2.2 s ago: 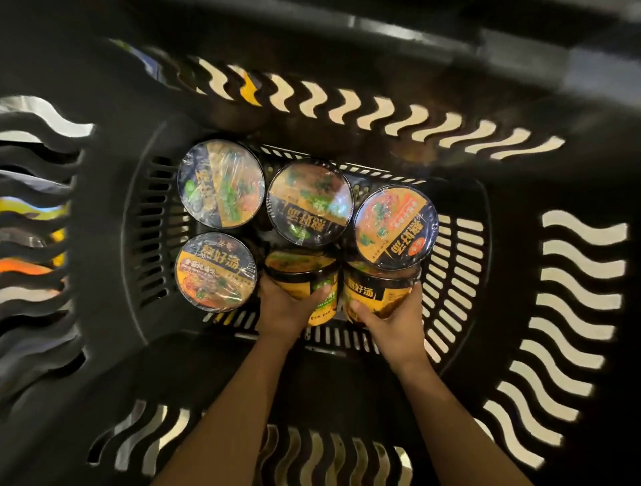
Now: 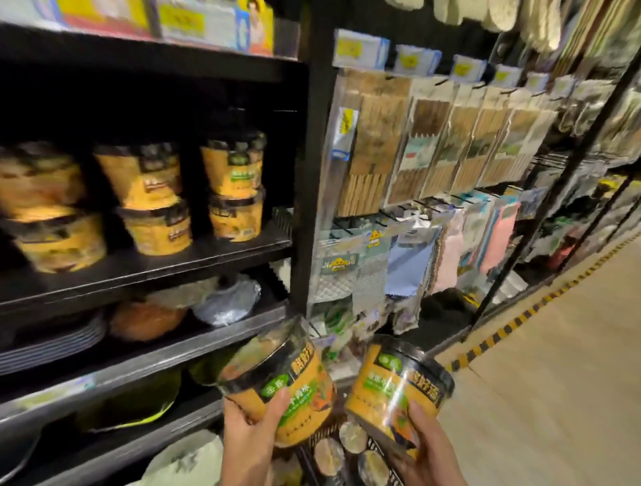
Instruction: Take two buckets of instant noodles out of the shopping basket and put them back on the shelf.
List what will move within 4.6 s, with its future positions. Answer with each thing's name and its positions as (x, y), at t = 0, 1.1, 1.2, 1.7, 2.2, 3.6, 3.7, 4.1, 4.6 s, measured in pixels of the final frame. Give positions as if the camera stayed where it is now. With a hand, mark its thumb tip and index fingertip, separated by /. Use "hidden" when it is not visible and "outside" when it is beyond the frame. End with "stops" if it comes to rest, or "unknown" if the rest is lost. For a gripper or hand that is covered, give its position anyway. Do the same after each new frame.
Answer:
yellow instant noodle bucket with black rim: (281, 386) (74, 250) (88, 223) (178, 196) (180, 192) (172, 178) stops
yellow instant noodle bucket with black rim: (398, 395) (195, 260) (198, 258) (184, 257) (182, 247) (172, 234) stops
left hand: (284, 387)/(254, 382) outside outside (149, 182)/(106, 159) (161, 179)/(113, 156) (278, 426)/(284, 394) (305, 420)/(312, 390) (363, 443)/(365, 424) (359, 475)/(357, 462)
right hand: (364, 366)/(364, 363) (127, 277)/(198, 232) (127, 275)/(199, 228) (132, 258)/(182, 207) (137, 245)/(176, 199) (342, 459)/(368, 440) (369, 478)/(393, 463) outside outside

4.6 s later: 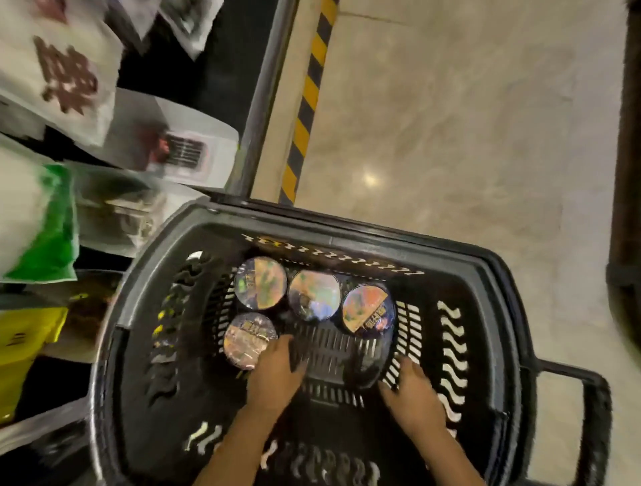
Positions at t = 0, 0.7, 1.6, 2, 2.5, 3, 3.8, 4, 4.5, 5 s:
yellow instant noodle bucket with black rim: (314, 296) (314, 296) (324, 303) (303, 317) hidden hidden hidden hidden hidden hidden
yellow instant noodle bucket with black rim: (368, 311) (372, 306) (374, 317) (417, 337) hidden hidden hidden hidden hidden hidden
left hand: (306, 356)/(292, 332) (316, 326)/(288, 301) (333, 322)/(302, 283) (325, 328)/(278, 299) unknown
right hand: (380, 376)/(395, 354) (361, 335)/(389, 307) (354, 320)/(390, 308) (397, 334)/(417, 328) unknown

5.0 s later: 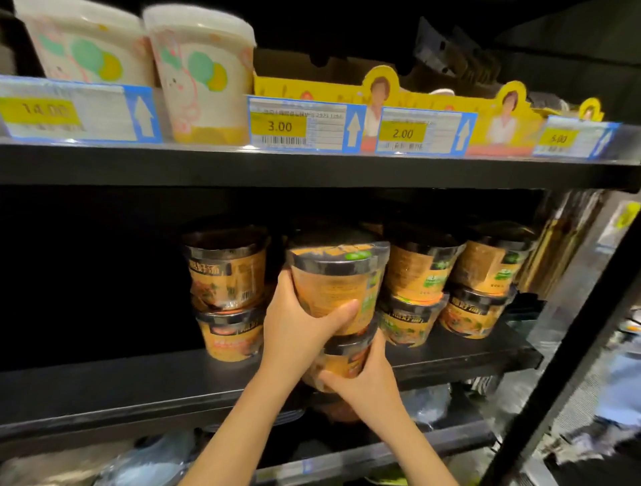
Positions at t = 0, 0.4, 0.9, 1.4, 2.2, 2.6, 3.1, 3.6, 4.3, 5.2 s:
yellow instant noodle bucket with black rim: (337, 286) (325, 267) (326, 261) (326, 267) stops
yellow instant noodle bucket with black rim: (340, 359) (328, 333) (327, 328) (320, 328) stops
left hand: (360, 305)/(313, 266) (340, 287)/(303, 269) (340, 283)/(291, 254) (345, 382)/(324, 343) outside outside outside outside outside outside
right hand: (313, 374)/(359, 312) (301, 346)/(339, 304) (300, 340)/(337, 310) (389, 388)/(396, 346) outside outside outside outside outside outside

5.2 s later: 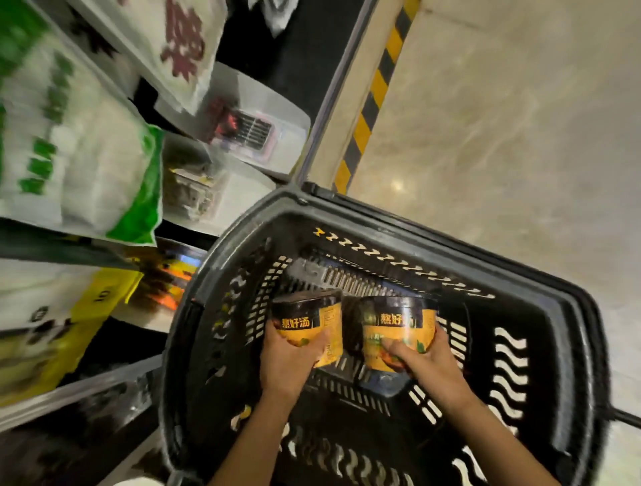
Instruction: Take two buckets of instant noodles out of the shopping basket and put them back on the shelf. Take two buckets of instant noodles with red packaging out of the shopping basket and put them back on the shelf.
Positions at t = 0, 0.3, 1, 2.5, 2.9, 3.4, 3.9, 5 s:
yellow instant noodle bucket with black rim: (309, 326) (304, 345) hidden hidden hidden hidden hidden hidden
yellow instant noodle bucket with black rim: (398, 332) (522, 412) hidden hidden hidden hidden hidden hidden
left hand: (328, 330)/(284, 310) (331, 347)/(275, 327) unknown
right hand: (385, 348)/(409, 318) (482, 411)/(501, 357) unknown

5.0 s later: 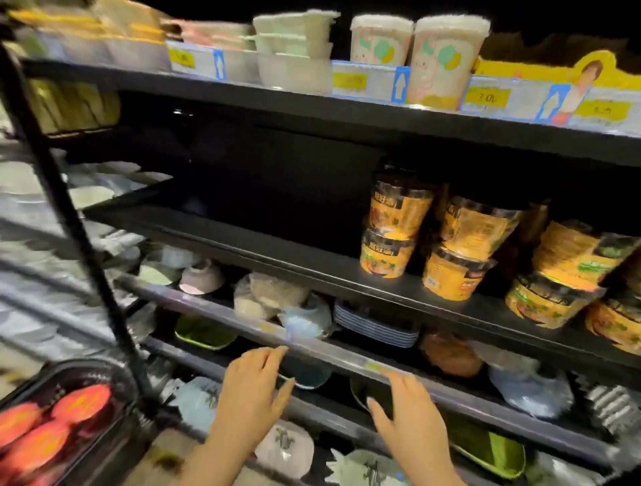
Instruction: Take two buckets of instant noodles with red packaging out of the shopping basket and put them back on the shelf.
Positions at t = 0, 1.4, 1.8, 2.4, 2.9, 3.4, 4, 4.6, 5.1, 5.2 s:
red instant noodle bucket: (38, 447) (38, 447) (38, 447) (37, 441) (48, 436) (60, 431) (21, 426) outside outside outside
red instant noodle bucket: (82, 405) (82, 405) (82, 405) (79, 399) (58, 396) (61, 396) (66, 374) (11, 310) (71, 264) (94, 249)
left hand: (293, 380)/(284, 355) outside (31, 471)/(2, 473) (51, 445)/(14, 455) (64, 441)/(26, 446) (75, 440)/(41, 433) (37, 417)/(1, 435) outside outside outside
right hand: (362, 384)/(373, 352) (59, 405)/(73, 387) (87, 414)/(104, 392) (89, 418)/(106, 389) (67, 410)/(82, 383) (66, 414)/(82, 381) (66, 387)/(93, 366) (13, 315)/(44, 320) (73, 277)/(110, 278) (79, 267)/(141, 267)

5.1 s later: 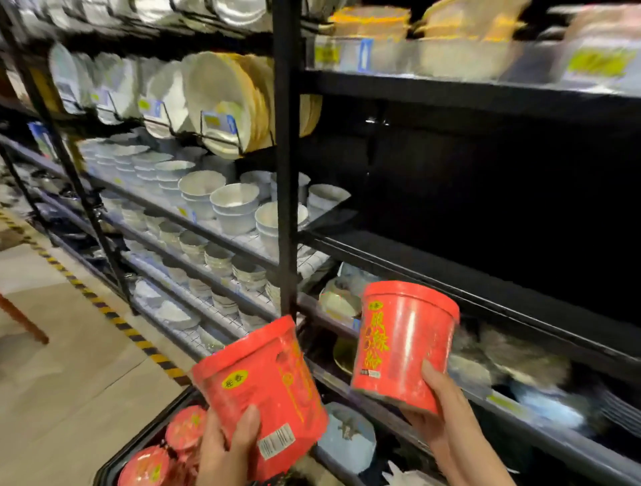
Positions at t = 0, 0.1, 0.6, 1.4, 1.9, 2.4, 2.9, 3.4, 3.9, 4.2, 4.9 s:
red instant noodle bucket: (262, 398) (305, 375) (486, 274) (623, 204) outside outside outside outside hidden hidden hidden
red instant noodle bucket: (405, 344) (458, 339) outside outside outside outside outside outside hidden hidden hidden
red instant noodle bucket: (145, 469) (145, 469) (145, 469) (145, 469) (145, 469) (145, 469) (145, 469) (145, 469) (145, 469) (145, 469) (156, 416)
left hand: (264, 416)/(244, 367) (305, 397)/(285, 346) (516, 277)/(469, 263) outside/(594, 186) outside outside outside/(621, 228) (396, 415)/(388, 386) outside (150, 482)/(143, 482) (166, 485)/outside
right hand: (415, 366)/(400, 347) (466, 371)/(446, 341) outside/(635, 301) (610, 308)/outside (613, 309)/outside (616, 308)/outside (635, 337)/outside (443, 426)/(446, 390) (234, 468)/(232, 435) (205, 436)/(208, 415) (203, 454)/(209, 423)

